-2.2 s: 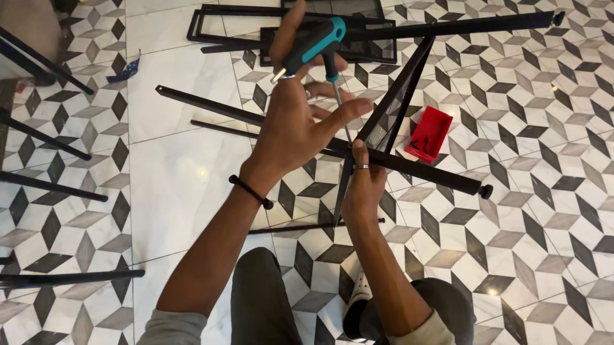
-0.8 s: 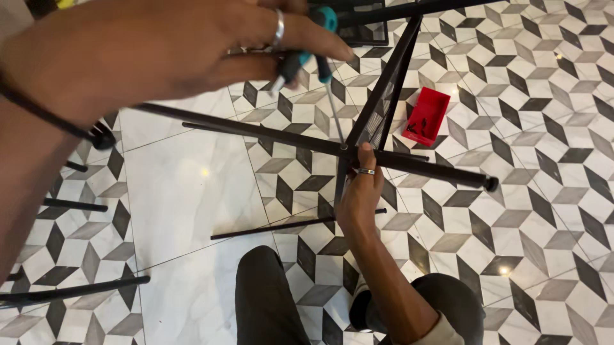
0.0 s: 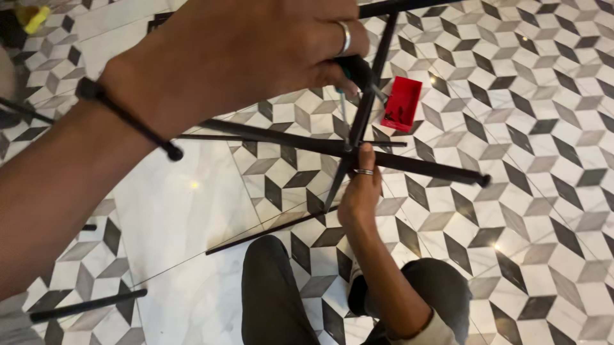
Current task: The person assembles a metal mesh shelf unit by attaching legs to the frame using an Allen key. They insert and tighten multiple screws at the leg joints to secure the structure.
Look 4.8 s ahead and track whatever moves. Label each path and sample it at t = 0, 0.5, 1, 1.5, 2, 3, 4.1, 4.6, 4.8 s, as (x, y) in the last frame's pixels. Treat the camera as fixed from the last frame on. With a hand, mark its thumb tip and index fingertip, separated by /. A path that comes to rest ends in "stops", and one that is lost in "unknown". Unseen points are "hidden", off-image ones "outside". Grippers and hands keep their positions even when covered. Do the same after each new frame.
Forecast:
teal and black T-handle Allen key: (351, 75) (342, 73) (341, 68) (353, 57) (366, 23) (327, 62) (360, 44) (345, 44) (318, 56)
black metal leg with round foot: (336, 148) (324, 154) (321, 150) (319, 152) (315, 154) (304, 154) (300, 162) (306, 159) (313, 158)
black mesh shelf frame with attached leg: (372, 88) (366, 91) (362, 92) (360, 96) (358, 100) (360, 93) (354, 95) (360, 93) (363, 89)
left hand: (347, 89)/(340, 55) (337, 86)/(346, 37) (335, 82)/(342, 36) (358, 77)/(363, 11) (375, 45)/(398, 14) (284, 65)/(369, 31) (366, 72)/(376, 21) (339, 37)/(369, 52) (308, 64)/(364, 45)
right hand: (372, 149)/(358, 152) (346, 159)/(342, 155) (332, 164)/(342, 162) (334, 164)/(341, 160) (335, 164)/(341, 161) (331, 168)/(340, 165) (338, 169)/(349, 166) stops

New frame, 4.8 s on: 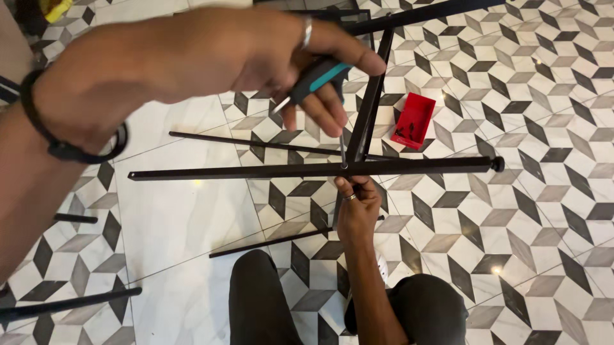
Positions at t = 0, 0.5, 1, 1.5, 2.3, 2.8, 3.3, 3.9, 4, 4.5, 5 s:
teal and black T-handle Allen key: (326, 79) (326, 82) (328, 95) (329, 72) (337, 92) (325, 88) (326, 88) (357, 71) (365, 67) (350, 64) (312, 95)
black metal leg with round foot: (317, 170) (315, 171) (312, 173) (315, 172) (312, 171) (314, 173) (310, 174) (305, 179) (302, 181) (299, 180) (307, 178)
black mesh shelf frame with attached leg: (369, 103) (365, 105) (365, 106) (366, 104) (362, 104) (365, 105) (360, 102) (360, 114) (360, 115) (362, 104) (360, 102)
left hand: (315, 87)/(372, 69) (284, 99)/(366, 74) (355, 72)/(387, 11) (322, 105)/(369, 56) (375, 77)/(381, 20) (312, 73)/(360, 70) (294, 63)/(346, 74) (388, 65)/(385, 38) (394, 73)/(396, 57) (345, 71)/(371, 54) (320, 73)/(323, 71)

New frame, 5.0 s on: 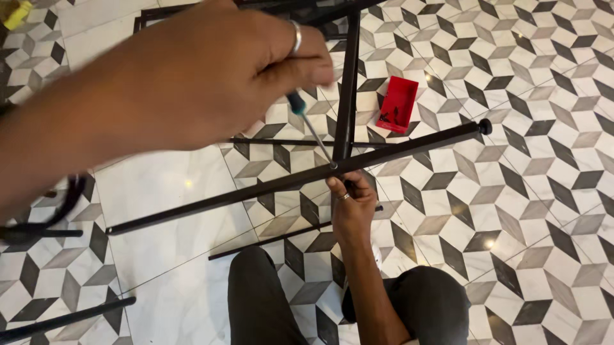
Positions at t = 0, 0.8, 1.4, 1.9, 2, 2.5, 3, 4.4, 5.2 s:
teal and black T-handle Allen key: (294, 96) (349, 73) (330, 82) (341, 69) (333, 102) (332, 119) (317, 108) (329, 85) (320, 110)
black mesh shelf frame with attached leg: (347, 96) (346, 108) (347, 104) (346, 106) (345, 106) (344, 109) (347, 101) (342, 99) (340, 101)
left hand: (300, 73)/(303, 70) (357, 97)/(354, 31) (339, 80)/(390, 42) (312, 50)/(364, 68) (311, 68)/(352, 58) (372, 92)/(368, 78) (320, 83)/(336, 68) (352, 70)/(278, 96) (302, 70)/(367, 62)
right hand: (334, 181)/(343, 177) (335, 181)/(344, 178) (334, 182)/(341, 179) (333, 185)/(338, 180) (333, 185)/(339, 179) (338, 181)/(346, 176) (335, 181)/(341, 180) (340, 184)/(350, 181) (316, 193)/(345, 179)

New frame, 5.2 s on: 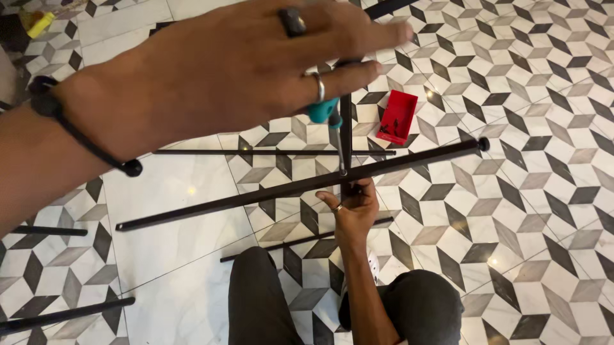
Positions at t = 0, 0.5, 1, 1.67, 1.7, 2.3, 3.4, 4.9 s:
teal and black T-handle Allen key: (328, 109) (348, 112) (366, 106) (349, 116) (350, 116) (310, 123) (334, 94) (318, 98)
black metal leg with round foot: (307, 184) (319, 177) (310, 180) (332, 173) (331, 173) (332, 174) (337, 174) (352, 176)
black mesh shelf frame with attached leg: (345, 105) (348, 129) (351, 120) (352, 115) (352, 115) (349, 107) stops
left hand: (312, 72)/(374, 65) (344, 81)/(363, 77) (362, 81)/(382, 72) (365, 83)/(371, 73) (366, 81)/(371, 72) (248, 172)/(354, 72) (358, 84)/(306, 86) (308, 108)/(340, 80)
right hand: (319, 195)/(348, 182) (325, 185)/(355, 180) (328, 185)/(359, 181) (335, 182)/(357, 183) (336, 181)/(357, 184) (342, 184)/(355, 181) stops

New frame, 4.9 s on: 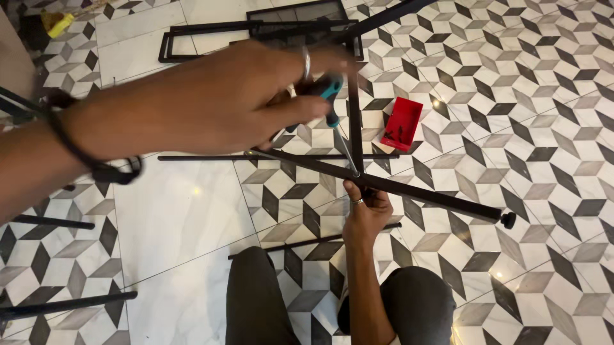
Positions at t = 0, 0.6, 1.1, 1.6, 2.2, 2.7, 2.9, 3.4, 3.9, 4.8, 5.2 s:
teal and black T-handle Allen key: (328, 96) (330, 120) (336, 132) (288, 124) (347, 86) (331, 108) (317, 104) (316, 121) (307, 99) (333, 100) (383, 100)
black metal leg with round foot: (357, 177) (351, 175) (350, 176) (353, 176) (362, 175) (357, 175) (359, 176) (356, 176) (353, 176) (339, 173) (313, 177)
left hand: (318, 105)/(349, 80) (346, 113)/(317, 93) (342, 116)/(403, 106) (285, 72)/(341, 87) (342, 111)/(302, 110) (295, 122)/(345, 106) (249, 90)/(329, 104) (311, 90)/(322, 68) (331, 72)/(284, 123) (324, 90)/(352, 71) (369, 94)/(399, 77)
right hand: (348, 183)/(358, 179) (348, 183)/(358, 178) (349, 184)/(360, 180) (349, 184)/(359, 179) (353, 181)/(365, 179) (348, 182)/(359, 177) (347, 181)/(358, 177) (347, 182)/(357, 177) (346, 183)/(357, 180) (379, 173)/(365, 183) (385, 171)/(370, 181)

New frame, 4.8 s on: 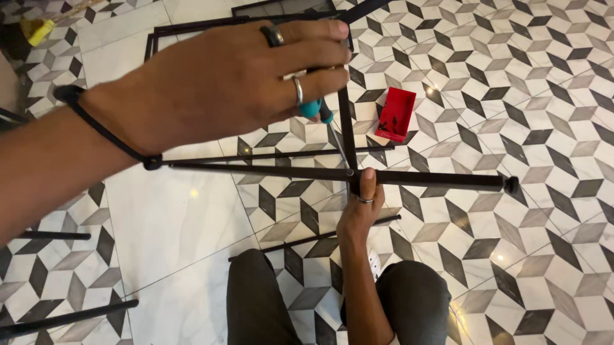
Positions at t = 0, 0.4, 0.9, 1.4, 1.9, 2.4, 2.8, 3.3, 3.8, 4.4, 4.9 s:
teal and black T-handle Allen key: (317, 105) (368, 103) (343, 111) (349, 92) (330, 96) (332, 83) (339, 109) (331, 83) (344, 107) (283, 41) (341, 150)
black metal leg with round foot: (334, 174) (307, 180) (304, 184) (300, 188) (296, 190) (298, 189) (296, 191) (299, 188) (297, 190) (306, 184) (303, 189)
black mesh shelf frame with attached leg: (344, 103) (347, 118) (349, 107) (346, 108) (348, 108) (348, 109) (348, 107) (347, 107) (348, 121) (351, 102) (348, 99)
left hand: (306, 96)/(334, 75) (353, 97)/(383, 78) (351, 79)/(371, 73) (358, 83)/(307, 88) (323, 119)/(370, 62) (347, 90)/(360, 33) (329, 93)/(350, 92) (346, 93)/(325, 65) (343, 147)/(363, 90) (283, 60)/(285, 38) (349, 181)/(362, 167)

